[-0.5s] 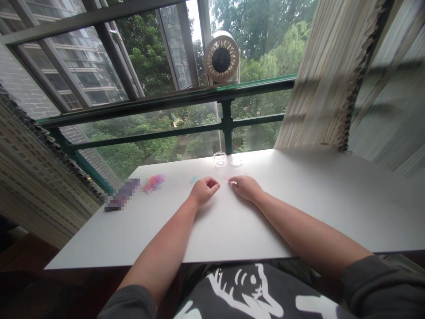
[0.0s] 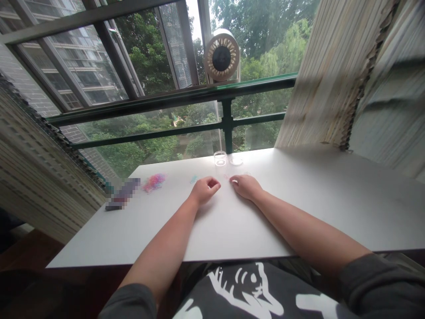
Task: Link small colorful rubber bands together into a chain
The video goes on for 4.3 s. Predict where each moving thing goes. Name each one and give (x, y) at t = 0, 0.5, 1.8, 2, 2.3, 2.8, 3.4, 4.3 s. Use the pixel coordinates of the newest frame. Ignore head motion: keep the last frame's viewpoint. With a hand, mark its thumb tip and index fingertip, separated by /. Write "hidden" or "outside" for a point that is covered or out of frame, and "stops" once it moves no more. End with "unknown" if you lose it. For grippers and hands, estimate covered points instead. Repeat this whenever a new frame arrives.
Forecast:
pink rubber band: (228, 179) (212, 185) stops
pink rubber band: hidden hidden hidden hidden hidden hidden (153, 188) (166, 185)
left hand: (220, 186)/(219, 186) (220, 186)/(220, 187) (165, 189)/(165, 187) (157, 193)/(155, 189) (163, 192)/(160, 189) (161, 195)/(160, 192) (157, 191)/(157, 192) (167, 185)/(167, 183)
right hand: (234, 182)/(230, 180) (236, 186)/(231, 185) (233, 194)/(237, 196) stops

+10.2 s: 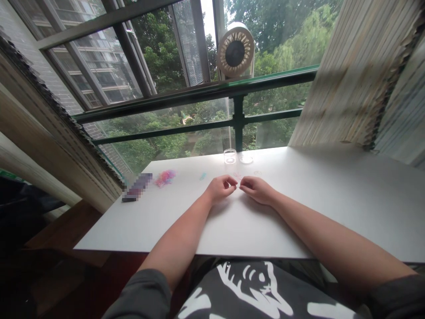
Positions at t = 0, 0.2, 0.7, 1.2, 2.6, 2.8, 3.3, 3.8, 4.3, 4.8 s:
pink rubber band: (237, 185) (231, 182) (221, 184) stops
small reddish rubber band: hidden hidden hidden hidden hidden hidden hidden hidden (159, 187) (173, 180)
left hand: (235, 188)/(237, 185) (230, 184)/(231, 182) (214, 180)/(215, 177) (162, 191)/(162, 189) (199, 176)/(199, 174) (182, 173)/(183, 170) (164, 192)/(163, 184) (178, 187)/(172, 183) (180, 189)/(172, 186) (180, 182)/(177, 178)

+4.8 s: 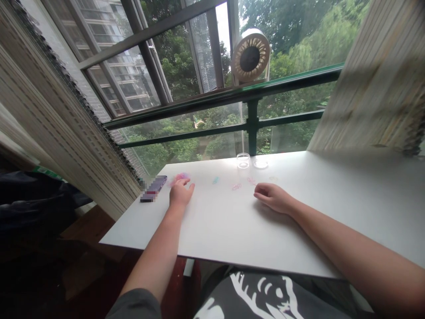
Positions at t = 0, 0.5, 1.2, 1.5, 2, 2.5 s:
small reddish rubber band: (187, 183) (243, 183) (254, 195) stops
left hand: (193, 185)/(190, 181) (241, 184)/(243, 183) (253, 198)/(255, 196) stops

